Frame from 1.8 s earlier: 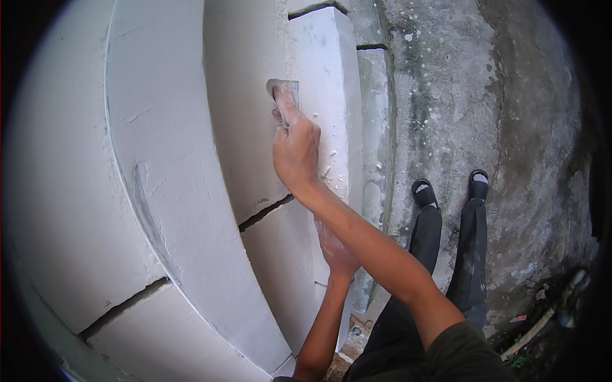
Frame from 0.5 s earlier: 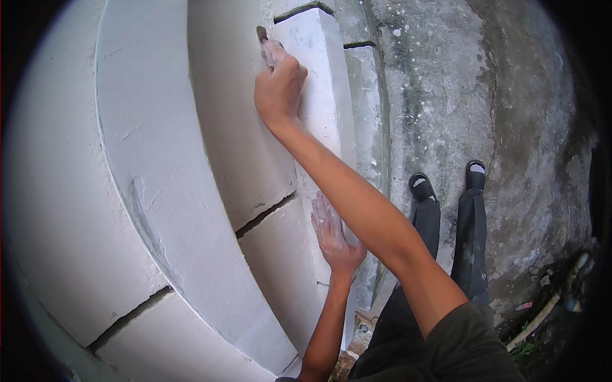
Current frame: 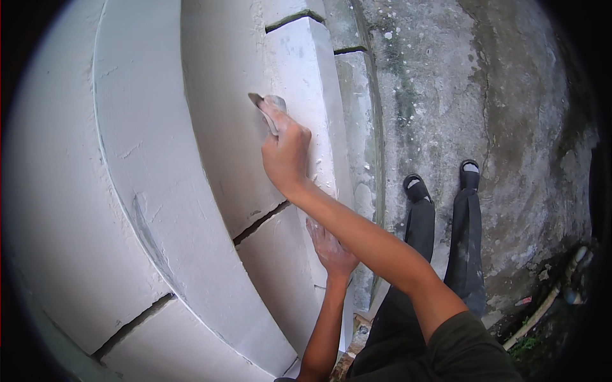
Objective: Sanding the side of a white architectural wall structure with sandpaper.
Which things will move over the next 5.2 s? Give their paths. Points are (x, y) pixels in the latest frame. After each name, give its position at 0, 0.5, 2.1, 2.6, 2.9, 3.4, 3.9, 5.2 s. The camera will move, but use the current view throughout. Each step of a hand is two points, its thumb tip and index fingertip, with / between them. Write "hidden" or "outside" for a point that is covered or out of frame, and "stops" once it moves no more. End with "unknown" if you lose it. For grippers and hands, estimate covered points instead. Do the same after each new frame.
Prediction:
folded gray sandpaper: (267, 109) (267, 100) (247, 110) (232, 98) (222, 102) (213, 24) (260, 168) (251, 34)
left hand: (358, 230)/(327, 207) (359, 231)/(328, 210) (359, 232)/(321, 206) (358, 229)/(319, 206) (359, 231)/(324, 207) (362, 230)/(329, 206) (351, 230)/(320, 210) (337, 107)/(312, 82)
right hand: (270, 116)/(262, 90) (272, 113)/(263, 90) (250, 101)/(240, 78) (244, 101)/(227, 72) (234, 110)/(211, 80) (214, 70)/(188, 35) (294, 179)/(248, 158) (265, 71)/(244, 31)

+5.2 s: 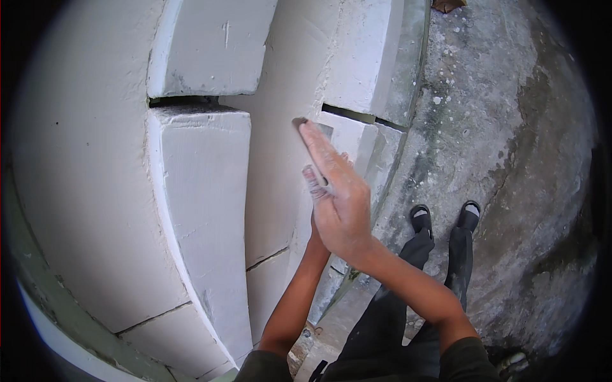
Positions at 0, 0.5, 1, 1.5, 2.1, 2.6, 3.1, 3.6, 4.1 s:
folded gray sandpaper: (314, 136) (264, 176) (258, 139) (254, 135) (275, 69) (266, 122) (305, 36) (283, 90) outside
left hand: (357, 194)/(347, 164) (364, 196)/(354, 164) (364, 197)/(352, 159) (364, 199)/(351, 162) (363, 197)/(350, 158) (363, 197)/(348, 160) (369, 200)/(358, 168) (364, 200)/(352, 175) (364, 201)/(354, 176)
right hand: (312, 181)/(308, 133) (244, 193)/(232, 154) (252, 170)/(232, 133) (256, 171)/(238, 135) (262, 133)/(244, 85) (276, 139)/(250, 96) (299, 82)/(277, 40) (286, 97)/(269, 61) (288, 44)/(274, 3)

